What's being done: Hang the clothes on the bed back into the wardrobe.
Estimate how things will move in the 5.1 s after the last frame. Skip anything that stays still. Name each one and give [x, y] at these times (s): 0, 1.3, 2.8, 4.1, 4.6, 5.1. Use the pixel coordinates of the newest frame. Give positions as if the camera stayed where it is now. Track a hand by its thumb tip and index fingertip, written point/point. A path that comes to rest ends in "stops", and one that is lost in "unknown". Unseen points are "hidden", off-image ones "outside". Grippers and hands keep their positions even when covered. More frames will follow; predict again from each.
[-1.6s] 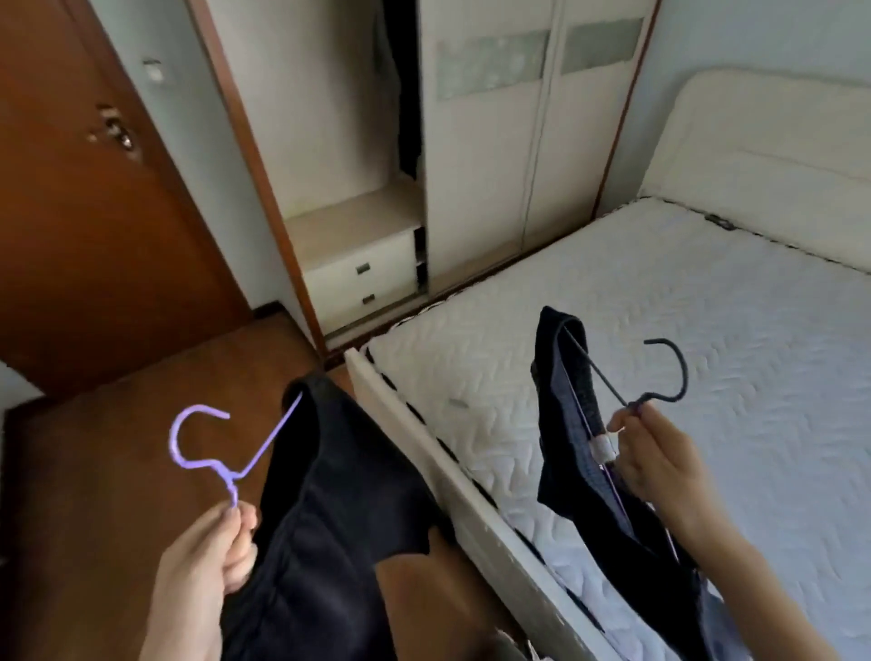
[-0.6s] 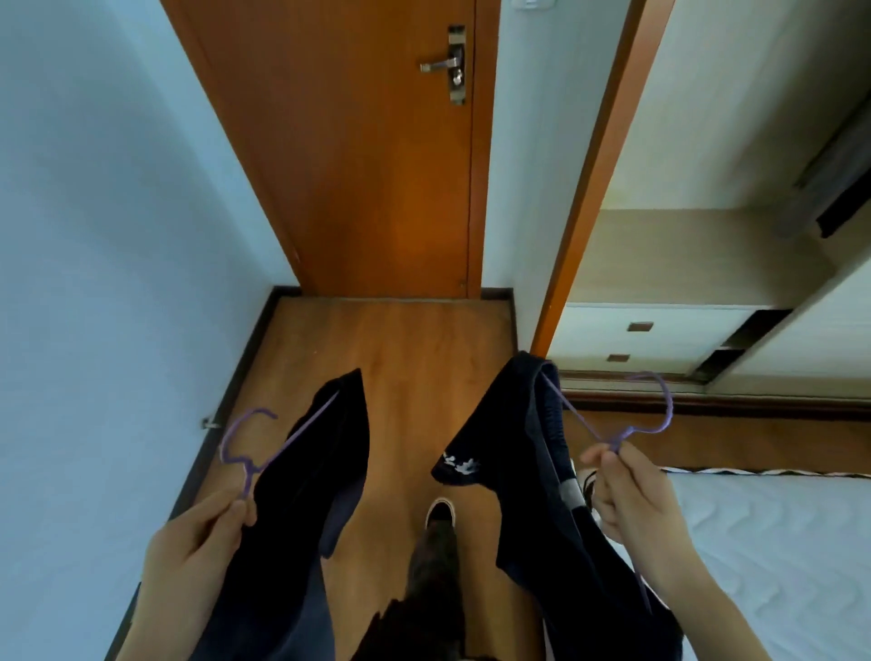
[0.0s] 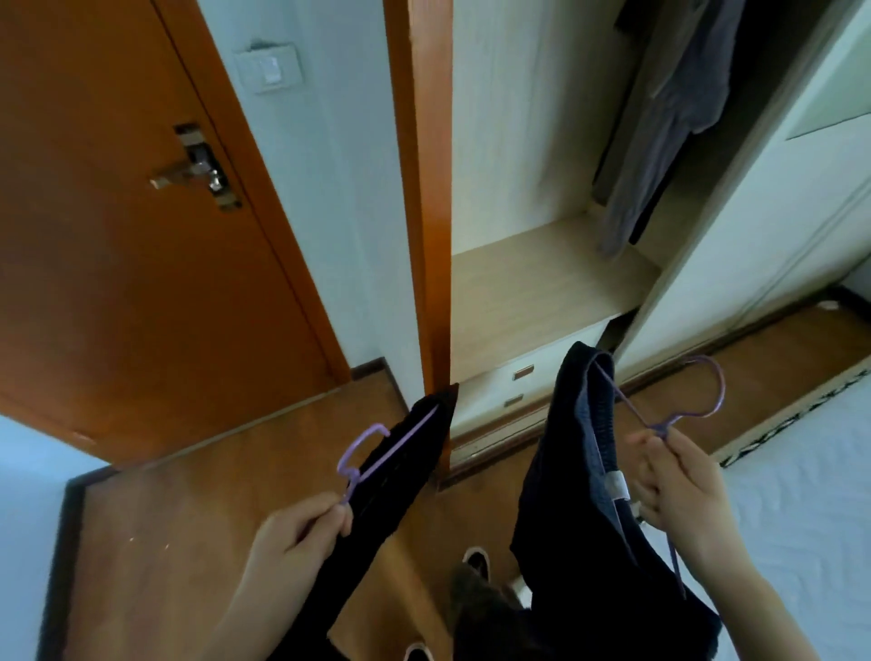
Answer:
black shirt on purple hanger: [361, 525] [514, 92] outside [386, 7] [402, 9] outside
navy shirt on purple hanger: [592, 545] [591, 86] outside outside outside outside
left hand: [340, 512]/[339, 544] [525, 43]/[546, 35] outside outside outside outside
right hand: [652, 438]/[627, 449] outside outside outside outside outside

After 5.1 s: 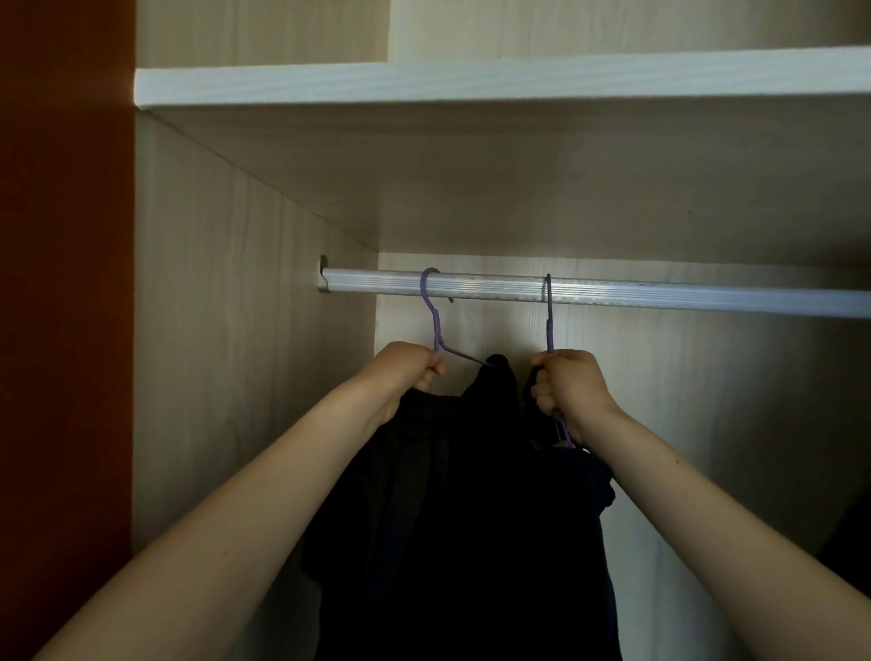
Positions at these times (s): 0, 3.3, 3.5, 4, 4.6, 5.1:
black shirt on purple hanger: [408, 532] [352, 487] stops
navy shirt on purple hanger: [558, 545] [541, 523] stops
black T-shirt on blue hanger: hidden hidden outside [789, 603] [740, 604] [793, 606]

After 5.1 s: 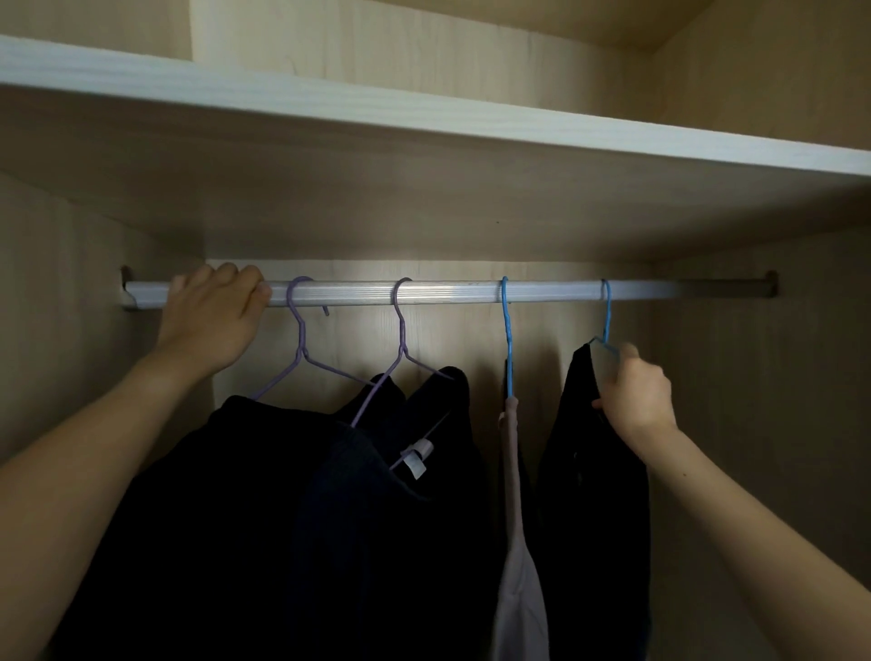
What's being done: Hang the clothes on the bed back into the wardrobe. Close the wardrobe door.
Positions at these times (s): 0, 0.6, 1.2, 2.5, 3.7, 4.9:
black T-shirt on blue hanger: [595, 518] [637, 543] [608, 600] [608, 600] hidden hidden
left hand: [261, 282]/[250, 293] [257, 284]/[251, 280] outside outside unknown
right hand: [621, 388]/[621, 362] [623, 376]/[627, 350] outside outside outside outside

